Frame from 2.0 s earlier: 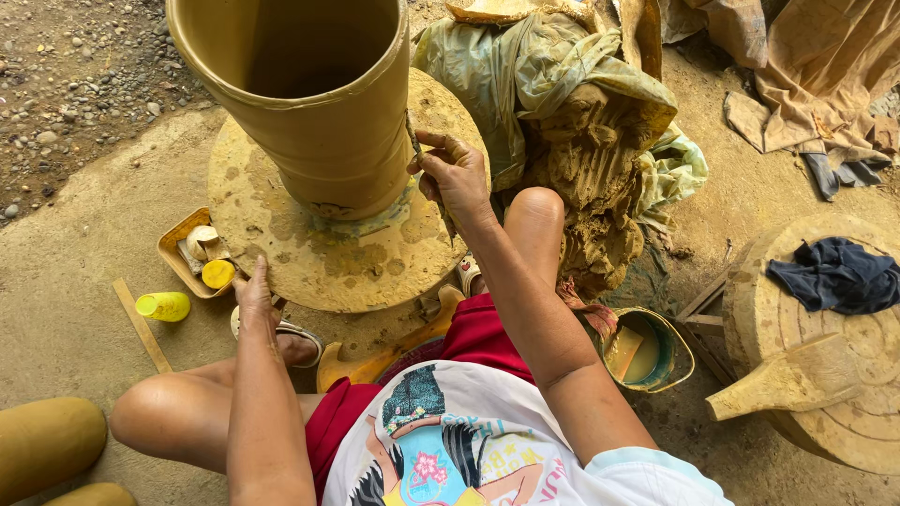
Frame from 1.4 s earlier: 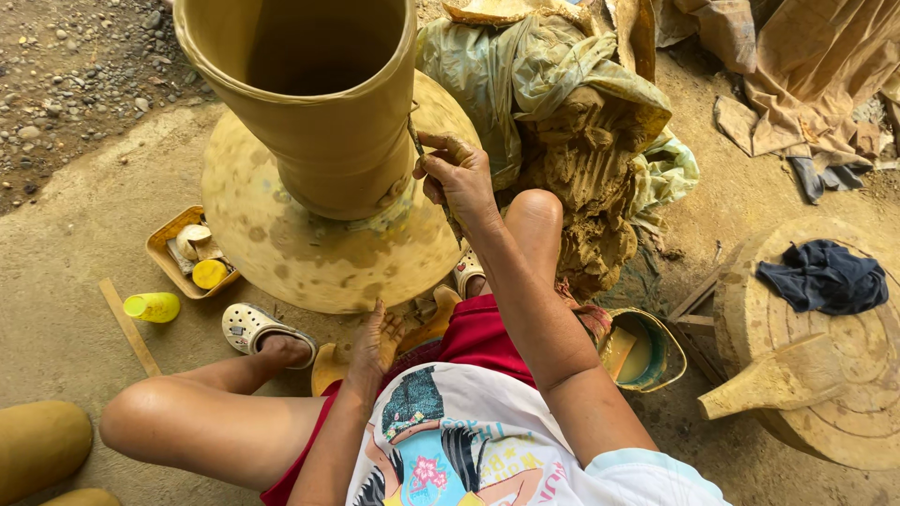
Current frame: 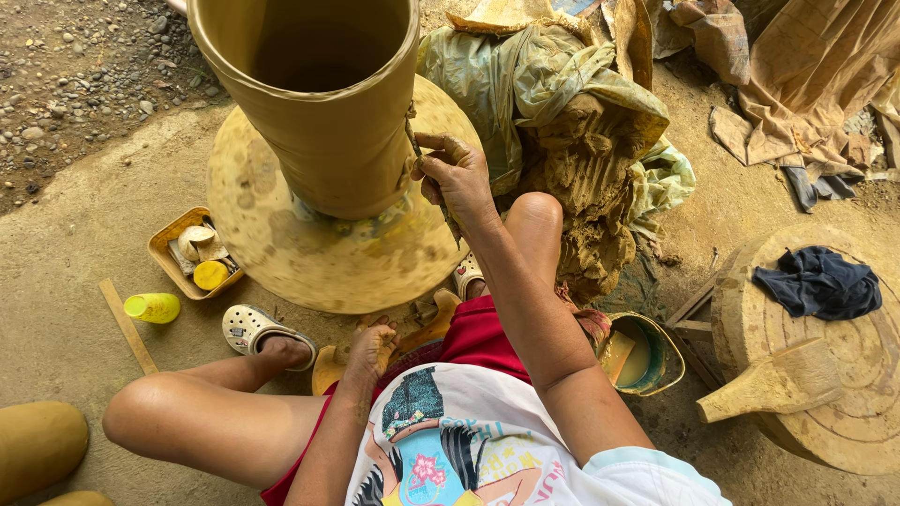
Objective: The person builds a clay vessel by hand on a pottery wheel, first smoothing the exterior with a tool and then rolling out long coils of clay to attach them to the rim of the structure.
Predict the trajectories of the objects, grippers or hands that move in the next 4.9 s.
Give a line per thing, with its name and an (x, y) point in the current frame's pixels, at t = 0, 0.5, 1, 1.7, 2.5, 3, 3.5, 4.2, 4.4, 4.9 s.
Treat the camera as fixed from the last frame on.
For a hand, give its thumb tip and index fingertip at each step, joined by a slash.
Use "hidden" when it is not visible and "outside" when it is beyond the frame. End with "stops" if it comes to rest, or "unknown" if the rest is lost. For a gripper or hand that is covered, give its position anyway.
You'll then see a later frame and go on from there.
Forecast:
tall clay vessel: (322, 91) (321, 91) (329, 97) (358, 103) (371, 103) (344, 97) (338, 91) (342, 93) (349, 91) (350, 89)
thin scraping tool: (430, 180) (431, 184) (430, 219) (369, 320) hidden hidden hidden hidden hidden hidden
left hand: (392, 331)/(367, 312) (382, 327)/(361, 317) (322, 293)/(286, 308) (298, 296)/(302, 294) (276, 287)/(250, 286) (353, 289)/(332, 273) (336, 275)/(369, 266) (379, 297)/(374, 291) (397, 291)/(397, 284) (376, 312)/(328, 299)
right hand: (421, 159)/(415, 139) (420, 165)/(414, 144) (427, 210)/(421, 190) (390, 324)/(376, 313) (406, 230)/(400, 221) (411, 167)/(423, 138) (378, 268)/(359, 269) (419, 181)/(418, 152) (414, 174)/(422, 132) (404, 193)/(411, 146)

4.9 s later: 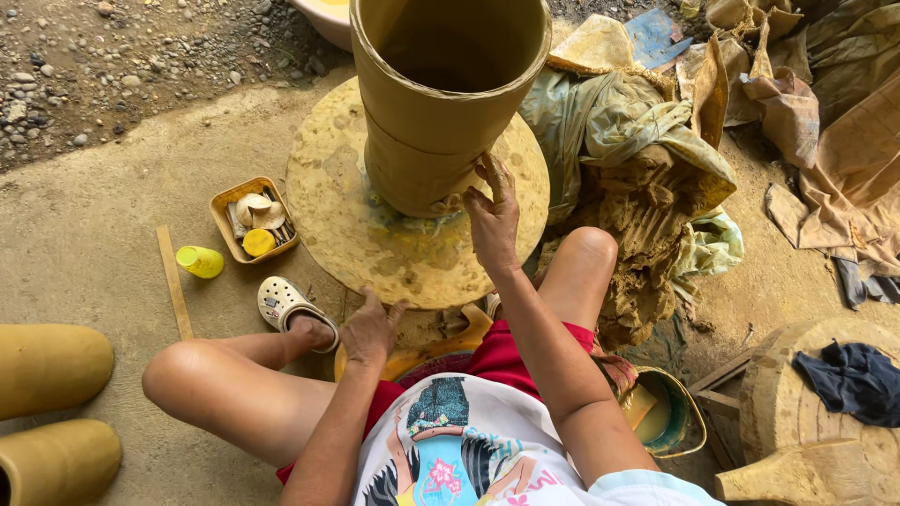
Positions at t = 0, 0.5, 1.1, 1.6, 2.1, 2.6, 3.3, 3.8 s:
left hand: (407, 305)/(363, 284) (450, 334)/(440, 322) (404, 291)/(395, 281) (386, 253)/(371, 240) (411, 264)/(414, 266) (385, 282)/(371, 257) (478, 326)/(454, 256) (445, 313)/(447, 280)
right hand: (466, 196)/(484, 154) (463, 198)/(486, 154) (459, 201)/(488, 155) (446, 202)/(472, 166) (449, 199)/(447, 198) (423, 295)/(426, 276) (475, 302)/(472, 290) (683, 345)/(708, 336)

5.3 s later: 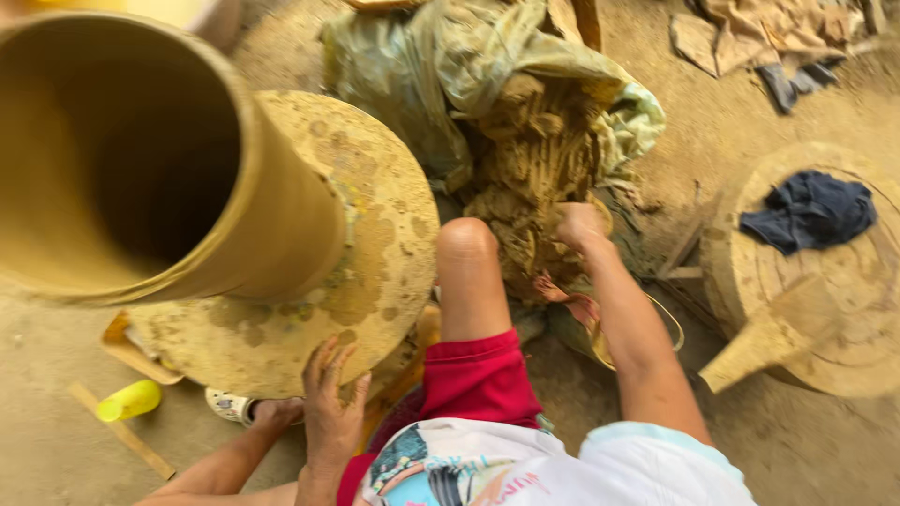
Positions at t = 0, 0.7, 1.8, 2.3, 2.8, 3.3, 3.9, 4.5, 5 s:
hand-worked piece of clay: (591, 216) (310, 411) (325, 424) (340, 402) (331, 396) (364, 374) (339, 347) (335, 408) (330, 444)
small handful of clay: hidden hidden hidden hidden hidden (546, 134) (594, 166) hidden hidden
left hand: (366, 374)/(351, 346) (279, 378)/(283, 377) (376, 407)/(356, 379) (374, 380)/(279, 368) (335, 373)/(321, 361) (307, 359)/(362, 317) (289, 353)/(316, 302) (329, 436)/(243, 396) (339, 439)/(269, 385)
right hand: (563, 229)/(554, 215) (361, 422)/(341, 370) (356, 460)/(300, 436) (322, 423)/(309, 400) (474, 217)/(478, 186) (527, 163)/(536, 126) (575, 183)/(613, 152) (349, 445)/(319, 387) (364, 500)/(311, 423)

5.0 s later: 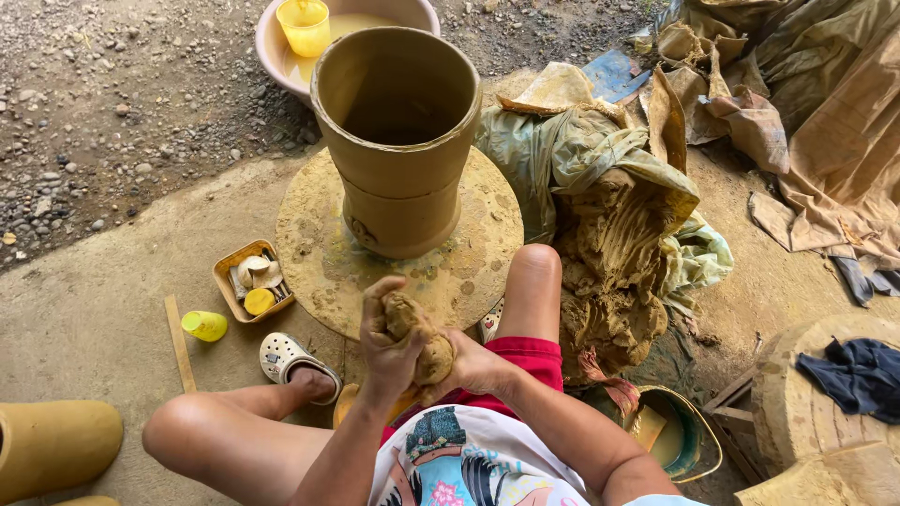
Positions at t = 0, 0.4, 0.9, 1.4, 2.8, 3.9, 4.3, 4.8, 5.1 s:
hand-worked piece of clay: (418, 337) (392, 328) (445, 366) (462, 360) (493, 288) (474, 300) (445, 299) (466, 300) (479, 299)
left hand: (433, 324)/(398, 274) (425, 334)/(370, 279) (464, 415)/(442, 306) (493, 383)/(490, 344) (505, 346)/(454, 267) (502, 364)/(463, 282) (491, 349)/(453, 288) (509, 380)/(497, 329) (505, 387)/(488, 301)
right hand: (424, 397)/(402, 330) (446, 367)/(435, 304) (438, 381)/(428, 362) (435, 372)/(420, 337) (458, 288)/(479, 255) (435, 298)/(457, 250) (413, 332)/(412, 280) (429, 305)/(432, 250) (443, 300)/(448, 243)

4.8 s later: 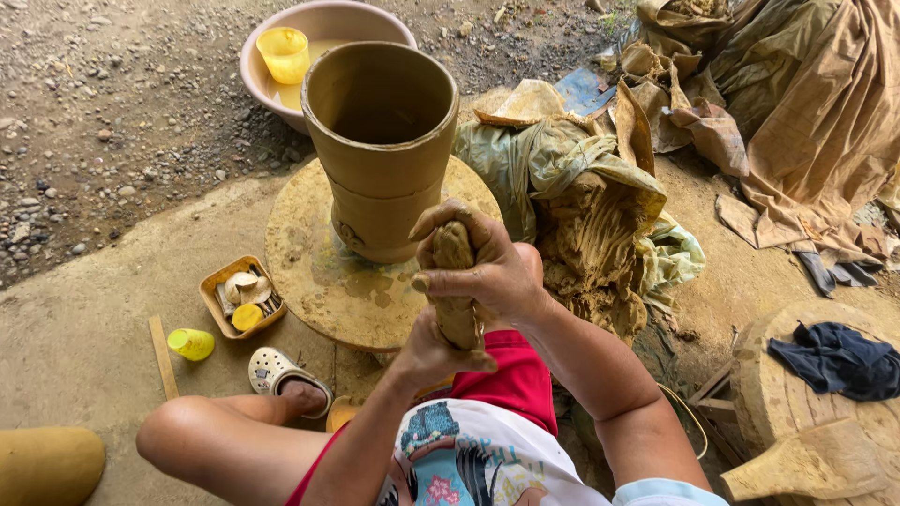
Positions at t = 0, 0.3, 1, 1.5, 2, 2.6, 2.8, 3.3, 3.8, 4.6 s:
hand-worked piece of clay: (454, 284) (466, 281) (470, 276) (451, 282) (447, 279) (478, 266) (481, 262) (484, 259) (467, 268) (450, 285)
left hand: (498, 364)/(485, 316) (494, 367)/(475, 288) (488, 375)/(490, 330) (478, 334)/(395, 260) (484, 337)/(434, 264) (507, 340)/(466, 265) (518, 335)/(493, 314) (493, 351)/(458, 279) (470, 313)/(467, 249) (482, 308)/(460, 245)
right hand: (419, 283)/(421, 232) (432, 277)/(435, 224) (439, 265)/(446, 208) (418, 279)/(414, 226) (397, 270)/(398, 227) (441, 232)/(444, 191) (446, 227)/(449, 186) (454, 203)/(461, 157) (456, 231)/(438, 178) (403, 252)/(395, 199)

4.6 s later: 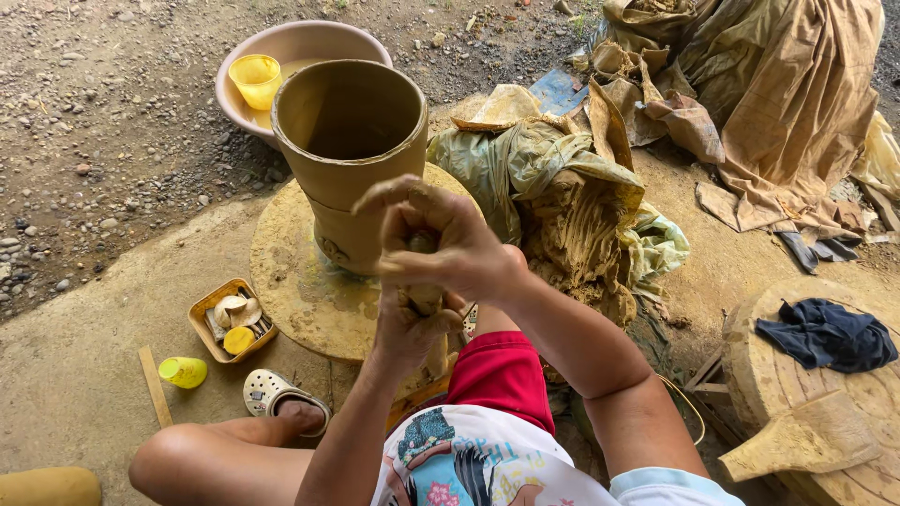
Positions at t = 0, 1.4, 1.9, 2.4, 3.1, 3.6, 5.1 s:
hand-worked piece of clay: (426, 292) (424, 237) (429, 227) (437, 224) (425, 218) (413, 228) (426, 207)
left hand: (462, 313)/(438, 251) (465, 312)/(455, 296) (467, 325)/(452, 279) (472, 324)/(454, 291) (447, 289)/(383, 214) (445, 266)/(394, 216) (470, 330)/(461, 292)
right hand: (372, 262)/(362, 211) (372, 173)/(370, 120) (385, 146)/(384, 98) (394, 145)/(394, 95) (390, 213)/(399, 177) (371, 211)/(385, 128) (371, 153)/(391, 90)

